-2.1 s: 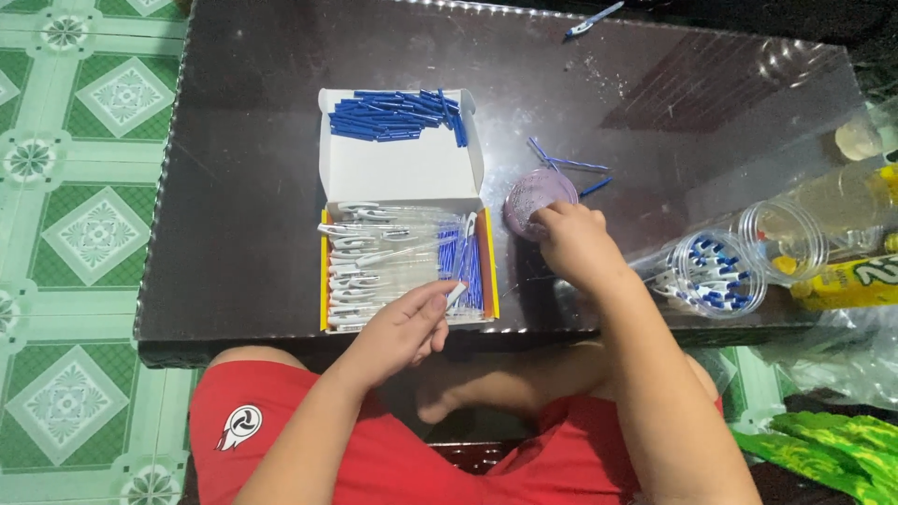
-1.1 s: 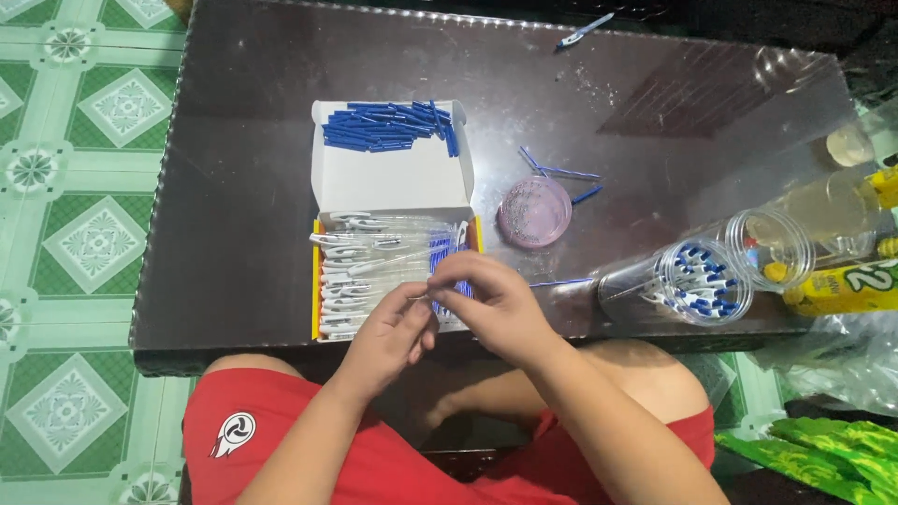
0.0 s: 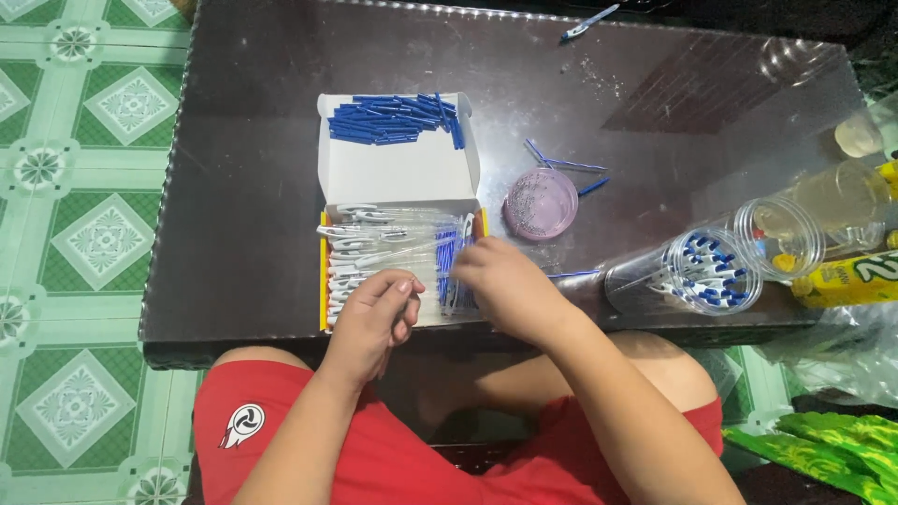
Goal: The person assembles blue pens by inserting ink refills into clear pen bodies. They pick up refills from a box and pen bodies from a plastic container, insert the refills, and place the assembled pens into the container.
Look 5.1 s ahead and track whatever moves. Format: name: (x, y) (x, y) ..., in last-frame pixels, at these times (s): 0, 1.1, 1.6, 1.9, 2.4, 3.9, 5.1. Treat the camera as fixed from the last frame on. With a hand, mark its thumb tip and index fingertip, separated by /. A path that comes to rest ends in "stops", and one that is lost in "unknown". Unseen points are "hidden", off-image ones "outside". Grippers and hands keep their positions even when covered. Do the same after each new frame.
thin blue ink refill: hidden hidden (453, 271) (461, 248) (452, 261) (458, 257) (433, 285)
left hand: (405, 279)/(420, 284) (421, 287)/(435, 295) (412, 281)/(426, 285) (412, 281)/(426, 286) (414, 283)/(427, 287) (421, 289)/(437, 287) (423, 286)/(433, 286)
right hand: (471, 280)/(453, 280) (478, 293)/(461, 292) (460, 265)/(448, 253) (463, 241)/(473, 202) (469, 247)/(459, 231) (489, 232)/(486, 218) (439, 156)/(440, 147)

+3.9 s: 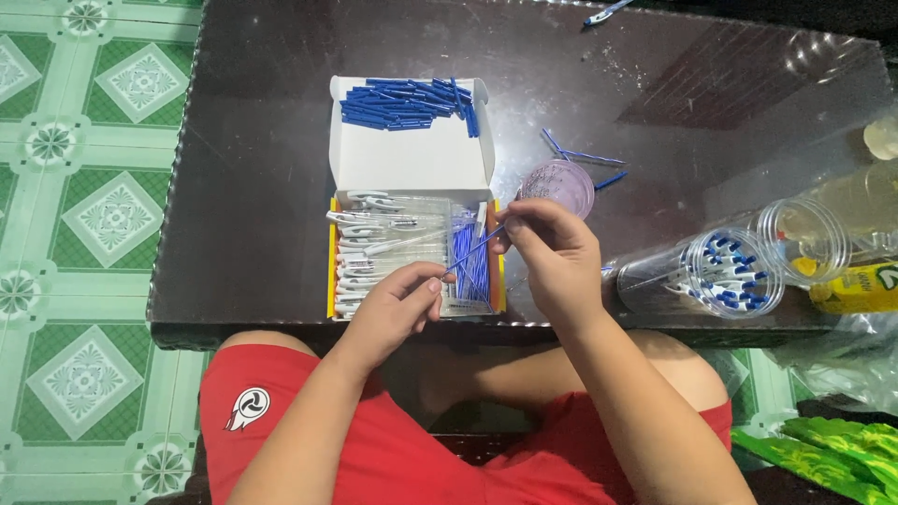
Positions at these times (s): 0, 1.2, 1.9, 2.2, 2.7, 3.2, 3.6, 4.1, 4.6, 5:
clear pen body with white clip: (435, 282) (433, 286) (430, 277) (436, 291) (449, 303) stops
thin blue ink refill: (476, 248) (447, 275) (444, 259) (458, 285) (473, 295) (471, 299) (470, 294) (466, 293) stops
blue pen plunger tube: hidden (471, 108) (445, 186) (490, 287) (494, 289) (489, 295) (498, 286) (489, 276) stops
left hand: (436, 280)/(452, 277) (437, 276)/(448, 276) (432, 272)/(445, 276) (443, 287)/(457, 289) (456, 302)/(472, 307) (456, 302)/(472, 308) (453, 301)/(469, 302) stops
right hand: (510, 224)/(508, 208) (457, 143)/(458, 133) (449, 195)/(444, 162) (498, 299)/(484, 283) (503, 297)/(489, 285) (493, 301)/(478, 292) (512, 288)/(487, 285) (484, 279)/(489, 257) (493, 274)/(498, 252) (491, 276)/(496, 255)

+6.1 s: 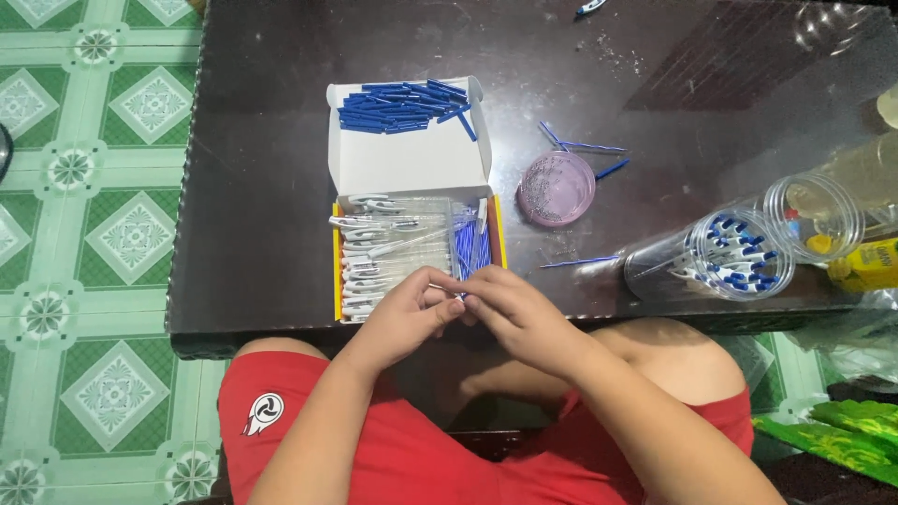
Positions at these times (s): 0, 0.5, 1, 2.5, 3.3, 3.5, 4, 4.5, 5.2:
clear pen body with white clip: (452, 296) (457, 305) (473, 301) (468, 300) (459, 287) (459, 286) (449, 281) (458, 292) (467, 292)
left hand: (465, 304)/(460, 290) (467, 311)/(466, 306) (477, 304)/(482, 297) (474, 307)/(480, 293) (467, 288)/(470, 290) (463, 286)/(470, 282) (456, 282)/(458, 278) (464, 297)/(467, 288) (460, 300)/(473, 289)
right hand: (469, 299)/(451, 295) (473, 294)/(473, 303) (480, 279)/(490, 293) (492, 284)/(488, 267) (473, 306)/(475, 253) (484, 294)/(472, 250) (472, 288)/(454, 244) (485, 275)/(477, 270) (482, 285)/(476, 278)

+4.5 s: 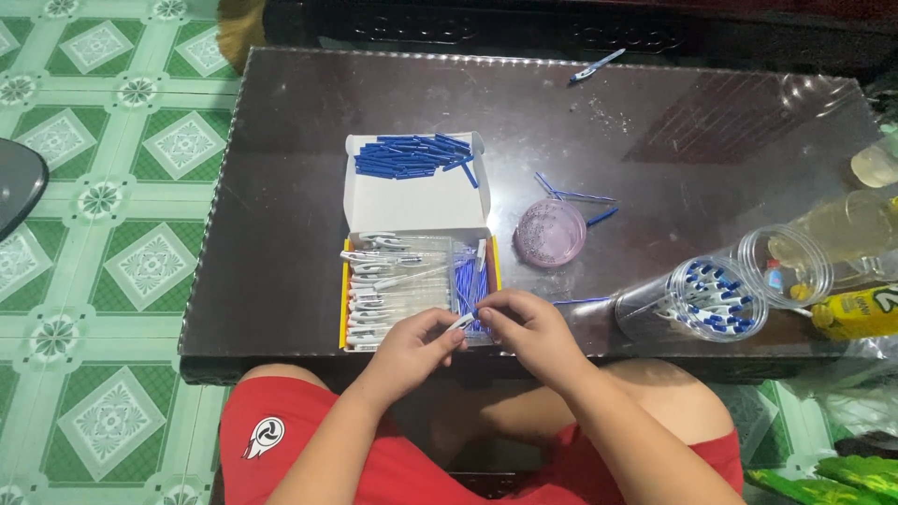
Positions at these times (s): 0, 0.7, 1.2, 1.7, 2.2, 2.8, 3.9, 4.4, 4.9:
clear pen body with white clip: (457, 325) (465, 326) (495, 318) (701, 289) (698, 282) hidden hidden hidden hidden
clear pen body with white clip: hidden hidden hidden hidden hidden (367, 293) (475, 349) (468, 350) (444, 319)
left hand: (463, 330)/(466, 323) (459, 333)/(471, 323) (461, 333)/(469, 313) (392, 295)/(395, 285) (382, 295)/(379, 280) (388, 287)/(378, 277) (480, 350)/(493, 351) (477, 341)/(488, 345) (447, 312)/(458, 309)
right hand: (483, 310)/(475, 305) (480, 320)/(474, 313) (525, 304)/(524, 293) (709, 286)/(708, 282) (712, 271)/(721, 269) (513, 295)/(514, 291) (505, 353)/(496, 337) (497, 343)/(476, 333) (480, 314)/(468, 306)

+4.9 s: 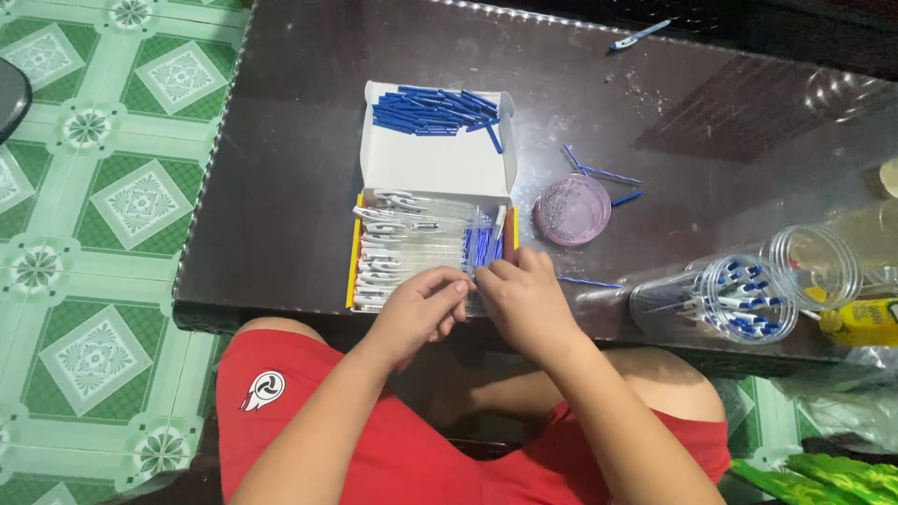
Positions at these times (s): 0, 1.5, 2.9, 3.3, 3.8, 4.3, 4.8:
thin blue ink refill: (488, 262) (537, 273) (467, 238) (498, 272) stops
blue pen plunger tube: (494, 139) (494, 139) (507, 237) (554, 240) (547, 233) (551, 233) (554, 235)
right hand: (493, 289)/(482, 279) (523, 264)/(503, 276) (496, 261)/(503, 228) (529, 251)/(536, 237) (530, 253)/(568, 200) (543, 243)/(575, 206) (546, 241)/(575, 212)

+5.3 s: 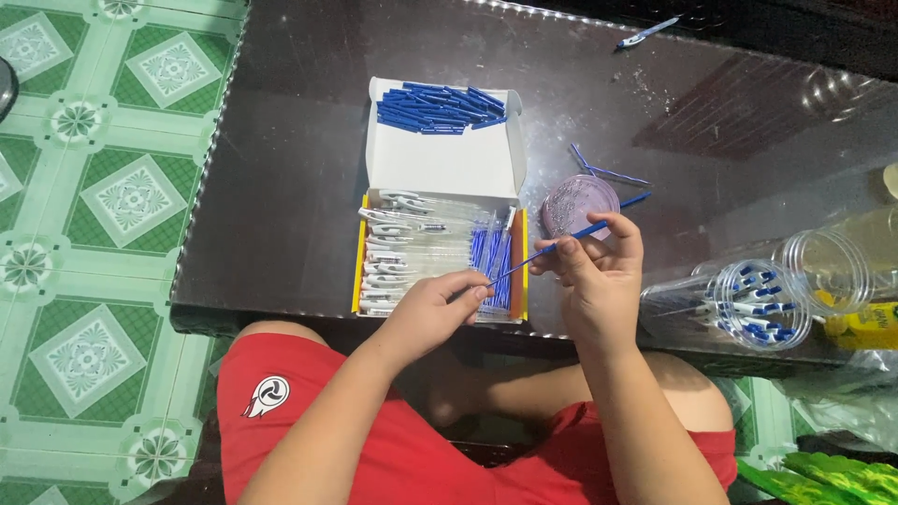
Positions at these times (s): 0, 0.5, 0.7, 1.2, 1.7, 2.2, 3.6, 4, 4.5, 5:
clear pen body with white clip: (469, 293) (470, 292) (470, 294) (459, 297) (449, 314) (461, 309) (782, 312) (725, 295) (739, 290) hidden
blue pen plunger tube: (578, 234) (577, 232) (560, 238) (496, 267) (480, 277) hidden hidden hidden hidden hidden
left hand: (480, 288)/(494, 285) (482, 289)/(494, 286) (482, 291)/(496, 287) (466, 296)/(483, 268) (464, 289)/(482, 262) (471, 303)/(484, 262) (466, 292)/(485, 289) (396, 254)/(408, 240) (415, 257)/(429, 234) (421, 255)/(428, 242)
right hand: (567, 240)/(597, 216) (566, 237)/(592, 210) (546, 247)/(573, 210) (493, 274)/(500, 240) (489, 275)/(483, 263) (486, 284)/(487, 295) (847, 312)/(836, 327) (742, 281)/(755, 280) (758, 281)/(769, 268) (513, 274)/(495, 276)

